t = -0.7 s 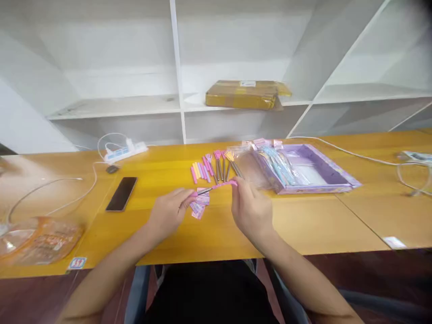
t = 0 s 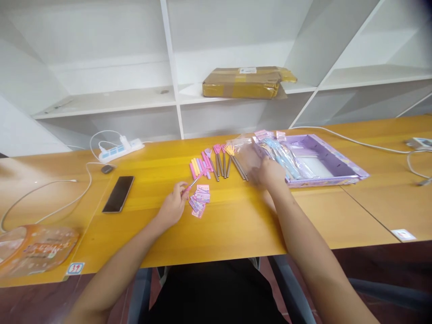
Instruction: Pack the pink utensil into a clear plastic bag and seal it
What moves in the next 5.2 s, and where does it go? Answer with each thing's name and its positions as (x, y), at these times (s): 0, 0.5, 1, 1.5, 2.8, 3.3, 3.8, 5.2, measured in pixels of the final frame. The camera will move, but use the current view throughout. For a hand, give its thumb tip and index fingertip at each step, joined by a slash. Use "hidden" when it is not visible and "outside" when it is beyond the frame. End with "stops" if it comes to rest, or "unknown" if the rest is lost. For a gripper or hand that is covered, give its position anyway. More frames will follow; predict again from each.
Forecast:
pink hand-shaped utensil with metal shaft: (192, 184) (193, 186) (192, 184) (206, 186) (198, 197) (201, 194) (199, 196) (193, 192)
clear plastic bag: (251, 160) (250, 162) (213, 162) (198, 195) (167, 181) (168, 180) (170, 180) (177, 184)
left hand: (188, 190)/(186, 185) (188, 191)/(186, 185) (195, 195)/(198, 195) (207, 211)/(206, 214) (177, 182)/(179, 185) (173, 179)/(175, 182) (178, 183)/(181, 184) (182, 185)/(184, 186)
right hand: (255, 167)/(264, 163) (260, 165)/(263, 165) (221, 171)/(221, 172) (200, 194)/(198, 194) (202, 199)/(196, 202) (207, 196)/(200, 196) (204, 199)/(198, 198) (202, 200)/(197, 191)

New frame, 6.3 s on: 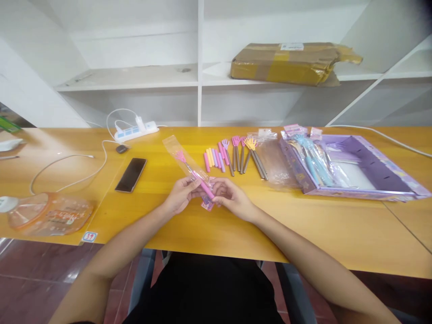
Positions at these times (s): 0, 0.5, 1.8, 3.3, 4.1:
pink hand-shaped utensil with metal shaft: (195, 175) (190, 169) (199, 174) (216, 190) (203, 236)
clear plastic bag: (189, 167) (188, 166) (196, 169) (217, 185) (205, 238)
left hand: (202, 180)/(204, 182) (210, 192)/(212, 192) (213, 196)/(211, 184) (215, 217)/(223, 210) (203, 182)/(202, 184)
right hand: (213, 199)/(211, 183) (210, 206)/(209, 181) (214, 192)/(213, 181) (215, 194)/(209, 194) (217, 194)/(219, 184)

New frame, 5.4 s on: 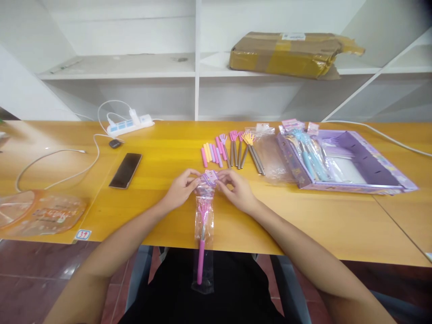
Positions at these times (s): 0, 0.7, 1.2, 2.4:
pink hand-shaped utensil with metal shaft: (202, 240) (203, 243) (201, 240) (207, 228)
clear plastic bag: (203, 236) (204, 239) (202, 236) (208, 228)
right hand: (217, 182)/(216, 178) (214, 192)/(204, 187) (215, 193)/(203, 185) (217, 191)/(222, 198)

